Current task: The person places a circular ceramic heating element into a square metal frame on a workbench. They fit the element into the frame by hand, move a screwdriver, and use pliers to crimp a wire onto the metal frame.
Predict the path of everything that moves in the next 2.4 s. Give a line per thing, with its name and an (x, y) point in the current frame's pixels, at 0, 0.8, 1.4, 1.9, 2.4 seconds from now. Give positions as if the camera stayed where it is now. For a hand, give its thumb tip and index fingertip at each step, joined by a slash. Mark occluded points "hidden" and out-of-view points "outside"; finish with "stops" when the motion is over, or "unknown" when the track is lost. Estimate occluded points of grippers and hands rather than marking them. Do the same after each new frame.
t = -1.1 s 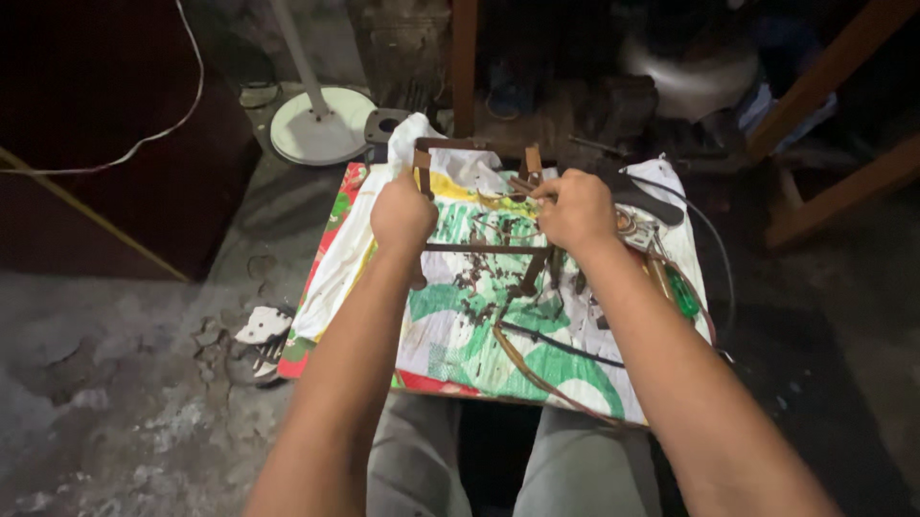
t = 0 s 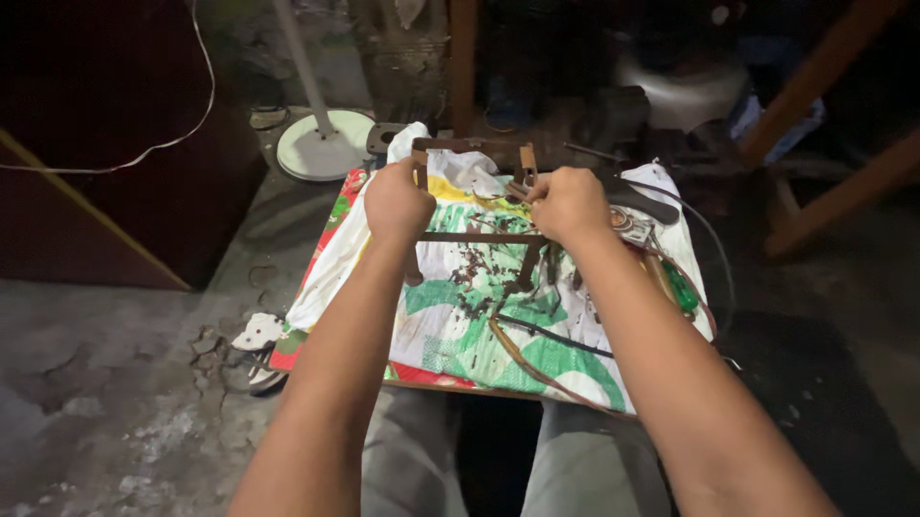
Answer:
rusty pliers: (528, 194) (535, 176) (535, 190) (540, 173) (535, 169)
right hand: (539, 206)/(530, 196) (541, 186)/(536, 180) (545, 201)/(539, 193) (546, 182)/(542, 174) (545, 182)/(540, 176)

